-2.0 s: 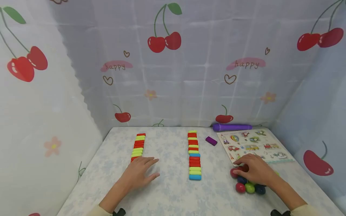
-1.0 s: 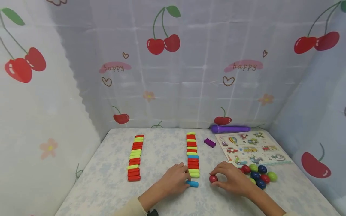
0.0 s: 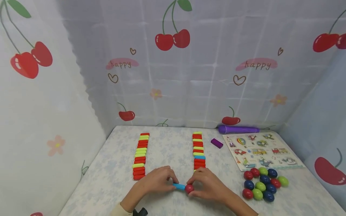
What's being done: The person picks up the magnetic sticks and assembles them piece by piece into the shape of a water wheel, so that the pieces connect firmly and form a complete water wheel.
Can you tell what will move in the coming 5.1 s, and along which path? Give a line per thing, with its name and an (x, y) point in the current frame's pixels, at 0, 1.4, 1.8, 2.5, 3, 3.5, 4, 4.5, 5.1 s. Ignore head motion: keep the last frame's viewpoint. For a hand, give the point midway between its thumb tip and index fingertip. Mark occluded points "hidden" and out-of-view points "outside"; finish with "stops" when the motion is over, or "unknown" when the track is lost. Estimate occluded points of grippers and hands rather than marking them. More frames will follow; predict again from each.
red magnetic ball: (189, 188) (183, 192) stops
blue magnetic stick: (179, 187) (177, 184) (177, 184) (177, 184) (176, 186) (176, 186) (176, 186) (177, 186) (175, 192)
yellow magnetic stick: hidden (193, 179) (188, 182) (187, 184) (185, 181) (185, 181) (184, 180) (183, 180) (180, 182)
yellow magnetic stick: (200, 172) (200, 172) (200, 172) (200, 172) (200, 172) (199, 174) (195, 180) (190, 186) (189, 182)
left hand: (179, 188) (185, 192) stops
right hand: (189, 191) (195, 181) (190, 182) (189, 183) (200, 174) (201, 177) (196, 181) (191, 186) (196, 172)

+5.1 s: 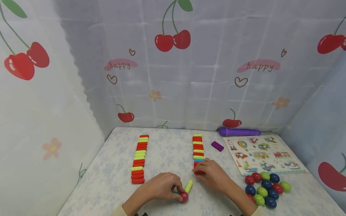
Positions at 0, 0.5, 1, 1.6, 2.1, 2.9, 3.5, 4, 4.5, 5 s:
blue magnetic stick: (174, 197) (172, 202) (173, 201) (174, 203) (175, 206) (179, 208) (181, 208) (186, 209) (188, 207) (189, 206)
yellow magnetic stick: (179, 187) (176, 189) (176, 189) (176, 189) hidden hidden (173, 199) (174, 205) (177, 205) (177, 206)
yellow magnetic stick: (189, 186) (185, 183) (184, 183) (183, 183) (176, 189) (176, 189) (178, 190) hidden hidden hidden
red magnetic stick: (199, 173) (199, 175) (194, 182) (191, 187) (188, 185) (185, 184) (184, 182) hidden hidden hidden
red magnetic stick: (196, 168) (196, 168) (196, 168) (196, 168) (200, 169) (193, 185) (191, 188) (187, 183) (185, 183) (184, 182)
red magnetic stick: (197, 164) (197, 164) (197, 164) (197, 164) (197, 164) (197, 164) (197, 164) (202, 167) (198, 180) (194, 190)
right hand: (196, 176) (200, 175) (194, 183) (193, 182) (202, 172) (194, 185) (195, 180) (203, 169) (198, 182) (193, 191)

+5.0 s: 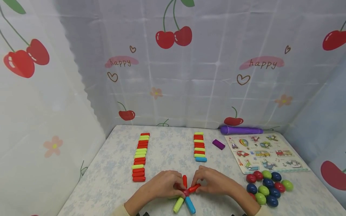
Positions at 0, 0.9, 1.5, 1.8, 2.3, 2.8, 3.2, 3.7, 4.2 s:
blue magnetic stick: (190, 205) (184, 205) (184, 205) (184, 205) (181, 206) (180, 208) (178, 204) (177, 203) (183, 204)
yellow magnetic stick: (178, 205) (173, 201) (173, 201) (173, 201) (172, 199) (170, 198) (171, 196) (170, 194) (172, 200)
red magnetic stick: (195, 188) (194, 191) (194, 190) (194, 191) (193, 195) (193, 197) (192, 195) (192, 195) (191, 189)
red magnetic ball: (251, 178) (251, 178) (252, 179) (251, 178) (243, 171) (200, 172) (195, 175) (195, 175) (186, 170)
left hand: (188, 194) (185, 193) (185, 191) (188, 183) (192, 182) (191, 183) (192, 182) (188, 186) (184, 189)
right hand: (194, 189) (233, 171) (250, 180) (248, 178) (241, 173) (200, 174) (195, 177) (195, 176) (215, 176)

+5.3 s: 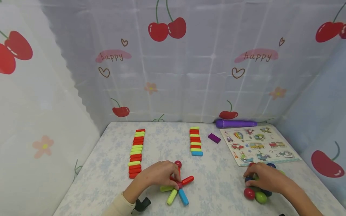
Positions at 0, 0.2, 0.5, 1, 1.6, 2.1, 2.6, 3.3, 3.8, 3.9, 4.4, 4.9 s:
blue magnetic stick: (183, 197) (184, 196) (184, 196) (184, 196) (184, 197) (185, 196) (188, 193) (190, 190) (189, 187) (189, 186) (189, 183) (189, 181)
yellow magnetic stick: (172, 197) (173, 197) (173, 198) (173, 197) (173, 198) (174, 198) (178, 199) (181, 200) (183, 198) (184, 197) (184, 194) (185, 192)
yellow magnetic stick: (167, 188) (167, 189) (166, 190) (167, 189) (166, 190) (167, 190) (169, 195) (172, 198) (173, 197) (173, 197) (175, 196) (176, 195)
red magnetic stick: (188, 180) (187, 180) (187, 180) (187, 179) (187, 180) (187, 179) (184, 176) (179, 180) (180, 181) (180, 180) hidden hidden
red magnetic ball: (178, 164) (177, 165) (177, 165) (176, 164) (177, 164) (176, 164) hidden hidden (160, 169) (159, 170) (157, 172) (158, 179)
dark blue magnetic ball: (249, 179) (239, 172) (214, 173) (200, 212) (200, 178) (195, 173) (188, 168) (184, 166) (181, 165) (180, 164) (176, 162) (175, 162)
green magnetic ball: (257, 181) (257, 181) (257, 181) (257, 181) (257, 181) (257, 181) (255, 179) (252, 176) (227, 174) (220, 177) (198, 183) (199, 181)
left hand: (182, 186) (182, 187) (182, 187) (182, 187) (181, 187) (181, 187) (181, 188) (188, 189) (189, 189) (188, 188) (188, 185) (183, 184)
right hand: (245, 181) (236, 175) (212, 171) (202, 212) (202, 180) (199, 174) (235, 172) (251, 176) (227, 175) (220, 176) (199, 184) (199, 181)

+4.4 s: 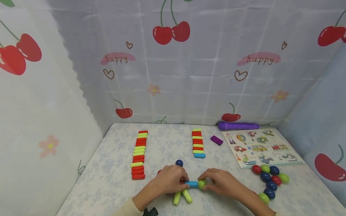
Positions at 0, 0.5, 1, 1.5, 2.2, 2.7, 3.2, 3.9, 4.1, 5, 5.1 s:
blue magnetic stick: (191, 185) (192, 183) (190, 179) (188, 175) (186, 174) (187, 172) (187, 171) (186, 172) (186, 174) (178, 178) (179, 178)
yellow magnetic stick: (187, 196) (188, 194) (191, 189) (192, 185) (191, 183) (191, 182) (192, 183) (192, 183) (191, 183) (187, 174) (187, 173)
yellow magnetic stick: (177, 197) (179, 197) (184, 196) (189, 194) (190, 192) (190, 192) (191, 193) (190, 192) (190, 192) (191, 182) (191, 182)
red magnetic stick: hidden (170, 191) (175, 194) (180, 196) (181, 197) (181, 196) (182, 199) (182, 198) (182, 198) (190, 192) (190, 192)
red magnetic stick: hidden hidden (178, 179) (170, 191) (172, 193) (171, 193) (171, 193) (172, 193) (173, 193) (182, 197) (181, 197)
red magnetic stick: hidden hidden hidden hidden hidden hidden hidden (178, 178) (177, 178) (171, 191) (171, 191)
red magnetic ball: (160, 173) (161, 180) (161, 188) (162, 196) (163, 200) (164, 200) (164, 201) (163, 200) (163, 200) (183, 210) (182, 210)
dark blue magnetic ball: (179, 163) (178, 163) hidden hidden hidden hidden (160, 174) hidden hidden (161, 195) (161, 196)
green magnetic ball: (202, 184) (202, 182) (199, 175) (193, 168) (190, 166) (189, 166) (190, 166) (189, 166) (189, 166) (178, 165) (177, 165)
red magnetic ball: hidden hidden hidden (252, 196) (238, 188) (209, 179) (203, 181) (201, 180) (201, 181) (190, 166) (190, 166)
right hand: (202, 185) (201, 183) (223, 180) (247, 190) (236, 188) (208, 183) (202, 183) (204, 182) (220, 182) (260, 201) (259, 200)

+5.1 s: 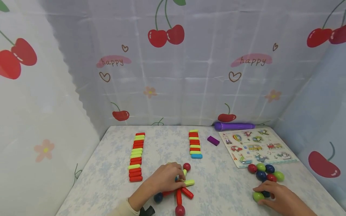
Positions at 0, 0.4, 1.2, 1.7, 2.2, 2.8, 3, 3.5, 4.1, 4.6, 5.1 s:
yellow magnetic stick: (184, 173) (185, 172) hidden hidden (183, 174) (177, 177) (174, 177) hidden hidden hidden hidden
yellow magnetic stick: (189, 183) (190, 182) (188, 184) (188, 184) (188, 184) (185, 176) (183, 175) (185, 173) (185, 173) hidden hidden
red magnetic stick: (188, 193) (188, 194) (187, 194) (186, 194) (186, 193) (187, 186) stops
red magnetic stick: (179, 197) (179, 200) (178, 200) (177, 199) (178, 197) (185, 195) (186, 193) (187, 194) stops
red magnetic stick: (168, 193) hidden hidden hidden (167, 191) (173, 196) (175, 197) (175, 198) stops
red magnetic ball: (180, 211) (180, 211) (178, 210) (177, 210) (178, 210) (193, 204) stops
dark blue magnetic ball: (158, 197) hidden hidden (157, 198) (157, 196) (169, 208) stops
green magnetic ball: (174, 166) (169, 166) (169, 166) (169, 165) hidden hidden hidden (156, 176) stops
red magnetic ball: (187, 167) (187, 167) (186, 168) (186, 168) (186, 168) (174, 164) (173, 165) stops
green magnetic ball: (258, 196) (238, 192) (200, 183) (197, 184) (198, 183) (190, 171) (187, 169) stops
dark blue magnetic ball: (266, 194) (266, 194) (266, 194) (266, 194) (266, 194) (266, 194) (266, 194) (266, 193) (238, 193) (207, 182) (196, 181)
right hand: (255, 199) (237, 194) (200, 185) (197, 185) (214, 183) (255, 191) (260, 196) (269, 198) (239, 196) (208, 185) (198, 184)

